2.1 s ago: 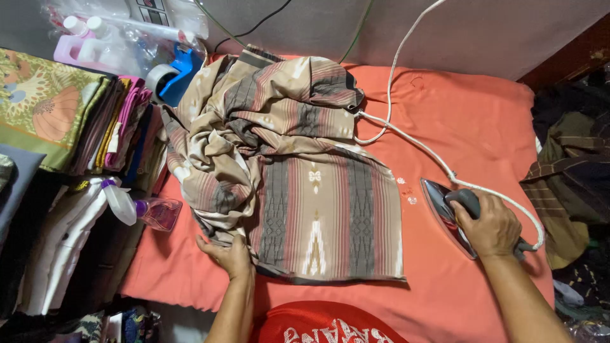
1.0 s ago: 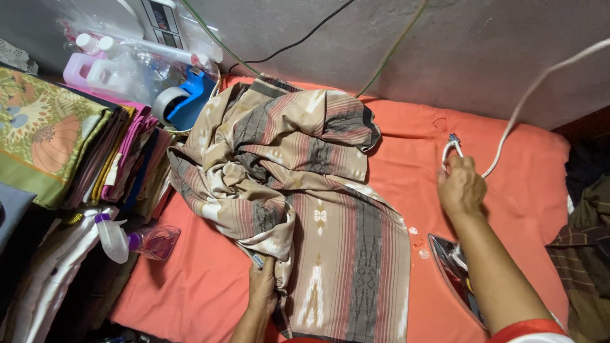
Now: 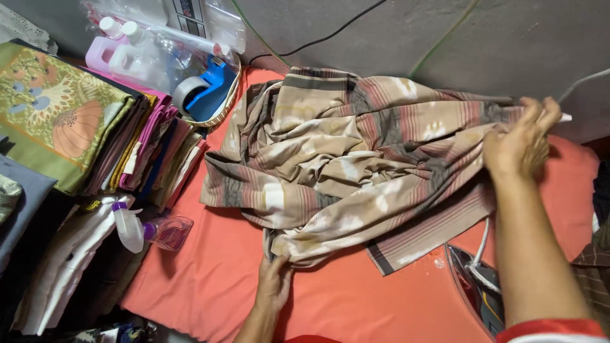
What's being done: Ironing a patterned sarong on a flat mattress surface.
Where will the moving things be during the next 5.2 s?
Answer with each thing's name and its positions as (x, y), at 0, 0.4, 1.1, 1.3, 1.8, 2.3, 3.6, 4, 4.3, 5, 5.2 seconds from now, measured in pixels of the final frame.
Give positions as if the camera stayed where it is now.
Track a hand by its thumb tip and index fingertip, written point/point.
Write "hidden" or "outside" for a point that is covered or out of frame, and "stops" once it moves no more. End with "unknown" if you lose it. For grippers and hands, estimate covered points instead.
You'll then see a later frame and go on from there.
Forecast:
beige striped patterned sarong: (348, 162) (361, 163) (372, 185) (380, 187) (356, 176) (354, 203) (380, 217) (368, 213) (358, 207) (368, 214) (372, 210)
left hand: (285, 253)/(281, 238) (265, 228)/(274, 216) (295, 266)/(306, 260) (334, 308)/(334, 306) (231, 242)/(235, 237) (205, 247)/(191, 241) outside (397, 299)/(398, 292) (410, 316)/(412, 305) (376, 262)/(366, 239) outside/(402, 332)
right hand: (492, 132)/(523, 108) (385, 260)/(389, 245) (373, 228)/(377, 213) (323, 201)/(322, 163) (405, 43)/(434, 5) (390, 291)/(395, 275) (514, 291)/(530, 285) (503, 269)/(513, 262) (433, 193)/(436, 171) (485, 330)/(514, 340) outside

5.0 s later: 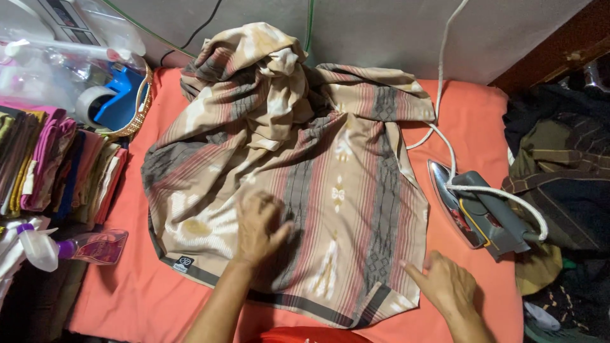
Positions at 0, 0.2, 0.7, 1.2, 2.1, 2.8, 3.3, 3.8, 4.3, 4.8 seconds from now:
beige striped patterned sarong: (291, 186) (292, 180) (296, 172) (307, 181) (298, 178) stops
grey electric iron: (477, 210) (477, 210) (477, 210) (478, 201) (460, 224) (460, 224) (460, 240) (448, 274) (389, 210) (371, 316)
white iron power cord: (437, 130) (437, 130) (437, 130) (437, 130) (467, 204) (470, 171) (405, 151) stops
left hand: (292, 225)/(279, 205) (326, 317)/(323, 283) (327, 304)/(324, 295) (357, 334)/(363, 315) (372, 327)/(394, 299) (372, 326)/(389, 306) (317, 251)/(311, 222) (310, 257)/(301, 225) (241, 247)/(235, 229) (204, 245)/(176, 244)
right hand: (404, 266)/(431, 269) (411, 285)/(424, 285) (431, 292)/(442, 268) (472, 203)/(495, 184) (468, 216)/(478, 214) (513, 176)/(509, 174) (438, 217)/(468, 207) (433, 254)/(464, 247) (373, 197)/(397, 190) (350, 317)/(374, 303)

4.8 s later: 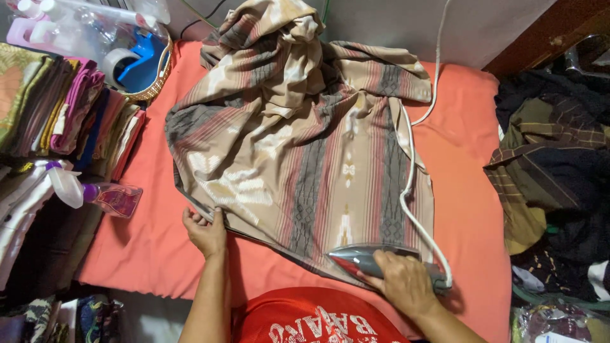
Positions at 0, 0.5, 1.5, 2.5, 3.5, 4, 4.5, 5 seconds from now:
beige striped patterned sarong: (305, 148) (310, 156) (306, 160) (276, 149) (284, 160) stops
grey electric iron: (381, 267) (360, 261) (280, 234) (305, 185) (386, 158) (382, 206) (362, 171) (420, 239)
left hand: (217, 209)/(189, 207) (199, 246)/(196, 241) (198, 240)/(203, 237) (141, 134)/(119, 111) (249, 158)/(241, 135) (245, 156)/(239, 133) (273, 196)/(271, 169) (261, 214)/(257, 188)
right hand: (361, 269)/(382, 258) (340, 270)/(356, 255) (263, 237)/(281, 222) (291, 184)/(310, 175) (377, 143)/(405, 145) (367, 202)/(392, 200) (350, 159)/(373, 157) (406, 228)/(436, 231)

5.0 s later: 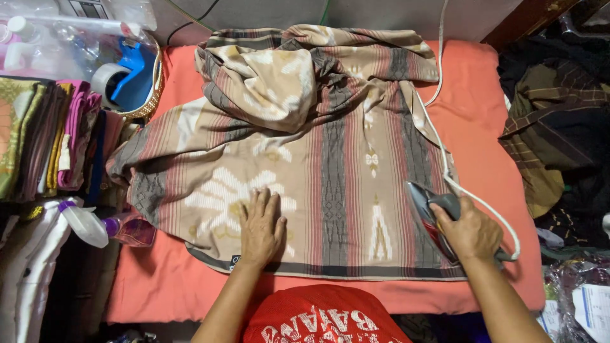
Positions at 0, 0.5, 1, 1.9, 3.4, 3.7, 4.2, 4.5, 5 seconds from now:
beige striped patterned sarong: (300, 157) (298, 158) (300, 159) (292, 162) (293, 164) (298, 166) (300, 168) (302, 170) (299, 164)
grey electric iron: (446, 221) (394, 260) (301, 279) (222, 257) (419, 197) (450, 193) (512, 139) (515, 163) (515, 163)
left hand: (282, 219)/(274, 193) (222, 251)/(188, 256) (205, 252)/(204, 254) (196, 259)/(200, 258) (233, 241)/(204, 240) (235, 242)/(208, 241) (235, 241)/(210, 241) (236, 239)/(210, 237) (242, 235)/(232, 231)
right hand: (430, 212)/(458, 210) (372, 251)/(390, 239) (310, 280)/(316, 258) (243, 250)/(252, 231) (399, 183)/(422, 175) (421, 181)/(441, 169) (486, 127)/(513, 120) (471, 177)/(480, 166) (432, 218)/(417, 211)

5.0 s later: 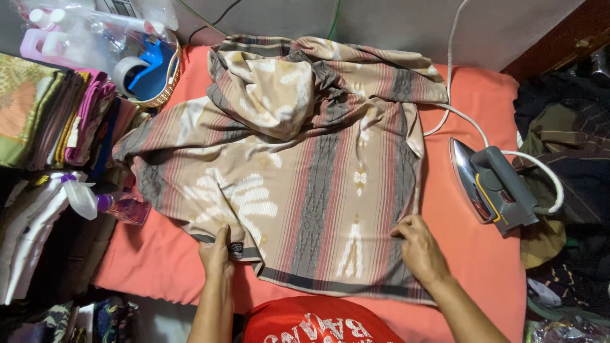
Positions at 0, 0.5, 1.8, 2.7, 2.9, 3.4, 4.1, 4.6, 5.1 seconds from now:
beige striped patterned sarong: (291, 167) (323, 144) (341, 158) (329, 123) (335, 125) (329, 132) (335, 145) (329, 152) (337, 162)
left hand: (225, 226)/(218, 221) (285, 224)/(285, 215) (280, 178)/(258, 156) (293, 226)/(282, 207) (299, 227)/(296, 205) (270, 211)/(270, 209) (297, 240)/(310, 226) (287, 232)/(280, 217) (288, 217)/(265, 188)
right hand: (411, 240)/(397, 230) (490, 155)/(494, 137) (332, 156)/(347, 118) (353, 178)/(359, 164) (366, 232)/(371, 187) (384, 218)/(378, 209) (415, 231)/(407, 218) (427, 224)/(444, 219) (487, 257)/(484, 255)

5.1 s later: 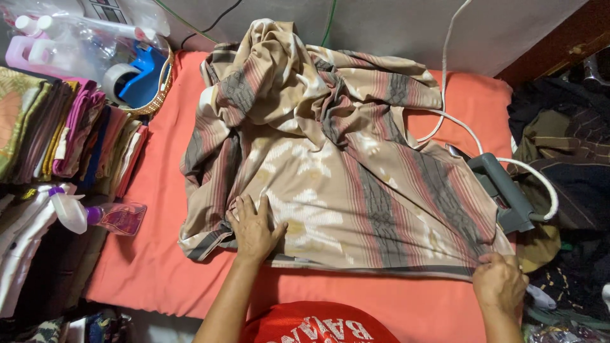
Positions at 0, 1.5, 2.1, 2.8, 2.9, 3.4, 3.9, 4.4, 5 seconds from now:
beige striped patterned sarong: (334, 167) (326, 172) (323, 176) (321, 174) (318, 175) (315, 172) (308, 167) (323, 164) (302, 162)
grey electric iron: (498, 193) (409, 269) (391, 212) (367, 272) (366, 255) (318, 240) (305, 207) (282, 197) (287, 178)
left hand: (285, 224)/(261, 195) (307, 292)/(310, 285) (303, 299)/(304, 290) (282, 283)/(285, 281) (280, 286)/(285, 284) (209, 228)/(182, 208) (180, 220)/(169, 205) (203, 151)/(186, 143) (260, 151)/(266, 139)
right hand: (486, 261)/(483, 259) (393, 266)/(415, 250) (377, 197)/(400, 189) (353, 263)/(372, 246) (347, 249)/(369, 238) (310, 237)/(328, 226) (302, 200)/(324, 192) (282, 197)/(303, 190) (285, 180)/(307, 173)

